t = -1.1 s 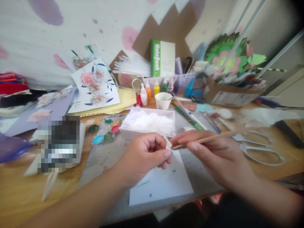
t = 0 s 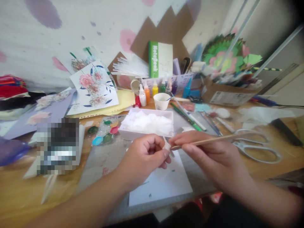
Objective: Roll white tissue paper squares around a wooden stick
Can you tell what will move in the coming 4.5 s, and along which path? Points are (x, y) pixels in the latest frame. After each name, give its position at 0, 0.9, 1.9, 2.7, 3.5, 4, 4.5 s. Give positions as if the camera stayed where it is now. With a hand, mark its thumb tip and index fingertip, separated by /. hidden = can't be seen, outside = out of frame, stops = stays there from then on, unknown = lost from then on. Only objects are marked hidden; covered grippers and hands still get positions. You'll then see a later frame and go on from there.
thin wooden stick: (203, 142) (204, 131) (199, 143) (203, 138) (201, 133) (197, 108) (199, 135)
small stack of white tissue squares: (167, 145) (168, 147) (165, 147) (166, 146) (166, 145) (161, 139) (163, 140)
left hand: (173, 152)/(166, 154) (169, 150)/(164, 153) (164, 143)/(159, 148) (170, 147)/(164, 153) (167, 149)/(161, 152) (160, 141)/(155, 148) (168, 142)/(163, 147)
right hand: (182, 144)/(175, 148) (185, 136)/(180, 143) (182, 143)/(174, 143) (185, 141)/(176, 148) (185, 137)/(180, 143) (177, 111)/(174, 114) (179, 140)/(170, 142)

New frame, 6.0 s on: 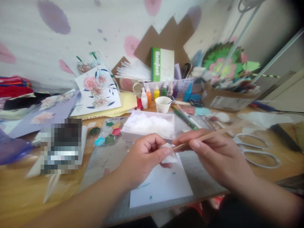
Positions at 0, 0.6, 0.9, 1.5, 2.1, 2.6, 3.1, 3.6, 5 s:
thin wooden stick: (204, 137) (203, 140) (203, 140) (204, 142) (206, 147) (207, 147) (208, 152) (210, 147) (203, 151)
small stack of white tissue squares: (169, 154) (169, 156) (169, 158) (169, 158) (170, 158) (170, 161) (169, 161) (170, 157) (175, 166)
left hand: (174, 148)/(168, 153) (174, 149)/(169, 155) (174, 150)/(169, 155) (175, 150)/(169, 157) (176, 151)/(169, 155) (177, 151)/(167, 155) (177, 149)/(168, 155) (178, 160)/(170, 157) (180, 166)/(172, 164)
right hand: (190, 142)/(183, 146) (192, 145)/(183, 146) (192, 145)/(184, 147) (194, 149)/(183, 149) (187, 153)/(178, 155) (189, 151)/(180, 155) (186, 158)/(180, 161) (191, 151)/(185, 156) (188, 154)/(181, 156)

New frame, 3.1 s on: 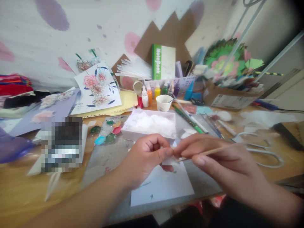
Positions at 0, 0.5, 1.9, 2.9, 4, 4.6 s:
thin wooden stick: (211, 151) (214, 147) (207, 150) (208, 151) (202, 111) (195, 118)
small stack of white tissue squares: (171, 160) (171, 156) (177, 165) (176, 164) (167, 141) (151, 122)
left hand: (179, 148)/(169, 154) (180, 159)/(172, 156) (181, 165)/(174, 163) (183, 164)/(175, 162) (166, 142)/(159, 137) (148, 123)/(150, 124)
right hand: (189, 157)/(182, 161) (194, 150)/(188, 155) (190, 153)/(183, 155) (191, 155)/(184, 159) (182, 116)/(177, 120) (177, 122)/(173, 125)

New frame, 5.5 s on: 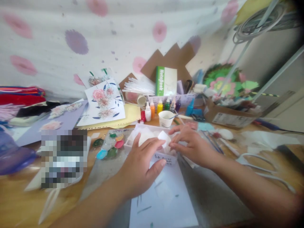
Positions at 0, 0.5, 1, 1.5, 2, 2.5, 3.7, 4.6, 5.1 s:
thin wooden stick: (182, 125) (184, 129) (183, 129) (179, 128) (177, 129) (186, 116) (209, 157) (208, 165) (209, 165)
small stack of white tissue squares: (163, 139) (167, 133) (162, 134) (155, 130) (162, 132) (160, 131) (173, 174) (176, 179) (174, 177)
left hand: (163, 159)/(166, 144) (164, 162)/(168, 138) (163, 156)/(161, 137) (150, 148)/(156, 134) (154, 155)/(164, 137) (153, 156)/(162, 137) (176, 175)/(171, 178) (178, 181)/(174, 183) (178, 180)/(171, 175)
right hand: (170, 143)/(172, 149) (172, 150)/(172, 155) (173, 145)/(173, 151) (167, 143)/(169, 150) (167, 140)/(168, 144) (172, 124)/(172, 132) (194, 164)/(185, 165) (192, 173)/(186, 177) (191, 174)/(185, 178)

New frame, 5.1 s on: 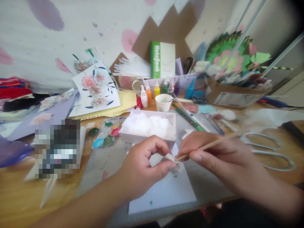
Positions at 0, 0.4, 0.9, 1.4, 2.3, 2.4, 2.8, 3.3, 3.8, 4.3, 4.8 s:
thin wooden stick: (209, 146) (205, 150) (200, 154) (199, 156) (197, 152) (198, 151) (226, 122) (229, 121) (206, 130) (221, 115) (222, 119)
small stack of white tissue squares: (171, 160) (173, 156) (170, 154) (169, 155) (170, 159) (170, 158) (166, 141) (164, 141) (166, 147) (163, 136) (146, 125)
left hand: (175, 163)/(167, 159) (175, 157)/(167, 170) (174, 155)/(167, 166) (176, 159)/(168, 165) (169, 152)/(170, 165) (169, 152)/(169, 166) (158, 142)/(159, 155) (154, 140)/(158, 152) (163, 143)/(166, 154) (156, 137)/(158, 148) (149, 126)/(147, 119)
right hand: (188, 156)/(182, 161) (189, 155)/(180, 159) (185, 157)/(181, 162) (183, 159)/(179, 162) (183, 156)/(176, 158) (185, 155)/(176, 157) (206, 126)/(205, 129) (204, 125)/(201, 128) (186, 138)/(182, 139) (200, 117)/(199, 122) (201, 122)/(202, 130)

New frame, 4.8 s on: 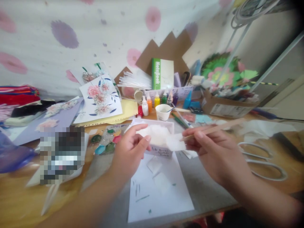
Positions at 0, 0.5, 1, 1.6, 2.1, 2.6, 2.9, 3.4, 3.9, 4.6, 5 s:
thin wooden stick: (212, 130) (201, 139) (203, 141) (203, 139) (212, 127) (213, 133) (205, 146) (202, 149) (202, 152) (213, 150) (202, 154)
small stack of white tissue squares: (147, 134) (162, 154) (163, 154) (157, 159) (154, 145) (149, 136) (164, 154) (163, 160) (165, 163) (166, 157) (163, 150)
single white tissue square: (176, 142) hidden hidden (169, 153) (176, 137) (174, 145) hidden hidden hidden hidden hidden
left hand: (151, 134)/(148, 128) (164, 159)/(163, 152) (166, 158)/(162, 152) (164, 158)/(166, 164) (155, 148)/(158, 153) (151, 140)/(153, 131) (170, 158)/(166, 161) (170, 157)/(165, 164) (171, 161)/(166, 166) (160, 152)/(156, 153) (169, 156)/(166, 164)
right hand: (195, 132)/(196, 139) (183, 145)/(180, 147) (185, 147)/(181, 148) (185, 145)/(181, 145) (195, 127)/(194, 132) (194, 135)/(192, 139) (188, 152)/(185, 156) (189, 153)/(183, 154) (190, 155)/(182, 157) (190, 152)/(183, 157) (175, 155)/(167, 155)

